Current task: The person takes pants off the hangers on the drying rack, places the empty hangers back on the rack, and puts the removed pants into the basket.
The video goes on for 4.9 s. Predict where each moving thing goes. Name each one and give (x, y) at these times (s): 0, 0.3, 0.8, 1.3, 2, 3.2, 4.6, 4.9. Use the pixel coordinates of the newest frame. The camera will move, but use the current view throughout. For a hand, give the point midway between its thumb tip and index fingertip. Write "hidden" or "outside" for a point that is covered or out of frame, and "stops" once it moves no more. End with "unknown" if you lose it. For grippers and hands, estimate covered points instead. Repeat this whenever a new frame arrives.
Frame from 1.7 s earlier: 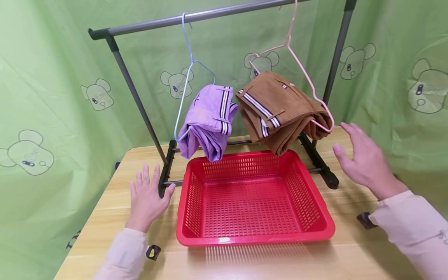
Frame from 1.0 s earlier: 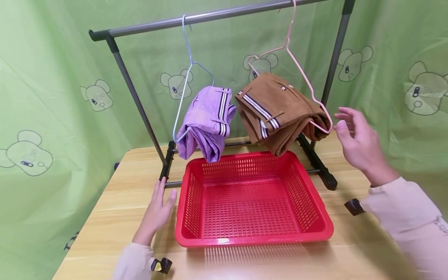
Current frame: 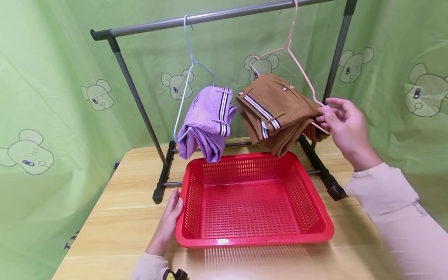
right hand: (333, 105) (329, 103) (322, 101) (316, 101) (316, 101) (316, 100) (314, 97) (316, 94)

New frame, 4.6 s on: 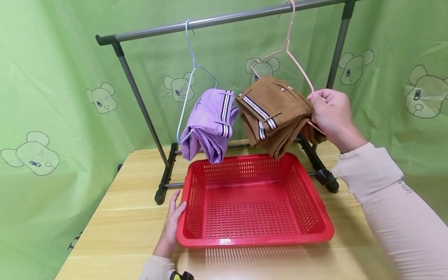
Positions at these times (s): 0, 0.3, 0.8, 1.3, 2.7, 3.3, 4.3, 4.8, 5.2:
pink wire hanger: (286, 50) (288, 46) (289, 45) (292, 45) (301, 40) (302, 44) (300, 54) (301, 57) (299, 60)
brown folded pants: (277, 115) (277, 113) (278, 111) (280, 113) (287, 111) (289, 114) (285, 123) (288, 126) (286, 127)
right hand: (317, 99) (319, 96) (320, 96) (323, 96) (332, 95) (336, 100) (336, 110) (338, 112) (336, 114)

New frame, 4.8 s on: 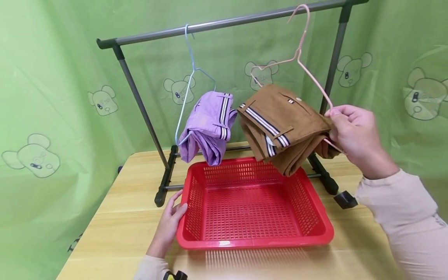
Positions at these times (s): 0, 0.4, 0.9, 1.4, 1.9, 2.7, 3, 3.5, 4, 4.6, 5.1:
pink wire hanger: (298, 60) (296, 63) (294, 66) (292, 68) (293, 69) (293, 67) (293, 67) (289, 68) stops
brown folded pants: (285, 128) (283, 129) (284, 132) (282, 134) (284, 134) (283, 133) (284, 133) (280, 134) stops
left hand: (196, 195) (194, 191) (199, 181) (225, 175) (244, 164) (255, 150) (258, 150) (259, 151) (265, 152) (268, 144) (274, 143)
right hand: (335, 114) (333, 116) (334, 117) (331, 118) (333, 119) (332, 118) (333, 118) (328, 119) stops

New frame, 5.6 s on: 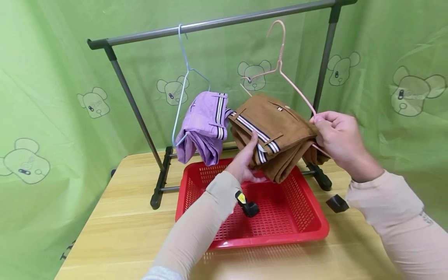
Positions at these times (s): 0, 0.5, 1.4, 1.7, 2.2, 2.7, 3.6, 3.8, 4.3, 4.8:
pink wire hanger: (279, 71) (279, 72) (279, 73) (279, 73) (280, 73) (283, 72) (282, 75) (282, 75) (284, 77) (289, 78)
left hand: (271, 142) (276, 143) (278, 140) (277, 137) (278, 137) (279, 134) (278, 137) (278, 136) (278, 133) (280, 130)
right hand: (319, 122) (320, 122) (320, 123) (321, 123) (321, 124) (323, 124) (322, 126) (323, 126) (324, 127) (327, 127)

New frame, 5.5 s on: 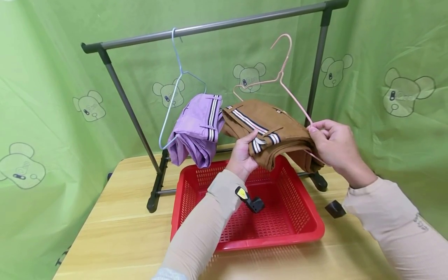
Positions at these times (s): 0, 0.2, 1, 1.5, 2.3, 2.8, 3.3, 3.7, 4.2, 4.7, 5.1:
pink wire hanger: (280, 80) (280, 82) (283, 84) (285, 85) (287, 86) (290, 87) (292, 85) (293, 85) (294, 84) stops
brown folded pants: (269, 133) (268, 132) (268, 128) (267, 126) (265, 124) (264, 123) (262, 121) (260, 119) (258, 116) (256, 118) (257, 120)
left hand: (271, 129) (272, 129) (270, 127) (269, 125) (266, 122) (266, 121) (264, 119) (261, 118) (256, 117) stops
right hand: (318, 130) (318, 130) (321, 130) (323, 130) (325, 132) (327, 131) (329, 130) (330, 129) stops

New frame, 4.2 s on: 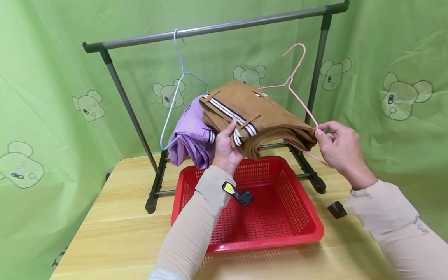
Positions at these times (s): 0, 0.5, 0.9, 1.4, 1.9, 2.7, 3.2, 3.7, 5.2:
pink wire hanger: (288, 86) (292, 86) (292, 85) (293, 83) (294, 81) (295, 80) (297, 80) stops
brown folded pants: (253, 117) (251, 119) (252, 121) (254, 126) (259, 131) (263, 140) (265, 146) (267, 153) (267, 165)
left hand: (250, 119) (246, 118) (247, 119) (249, 121) (253, 123) (257, 130) (259, 134) (261, 140) (255, 152)
right hand: (324, 132) (326, 131) (326, 130) (327, 128) (328, 127) (328, 126) stops

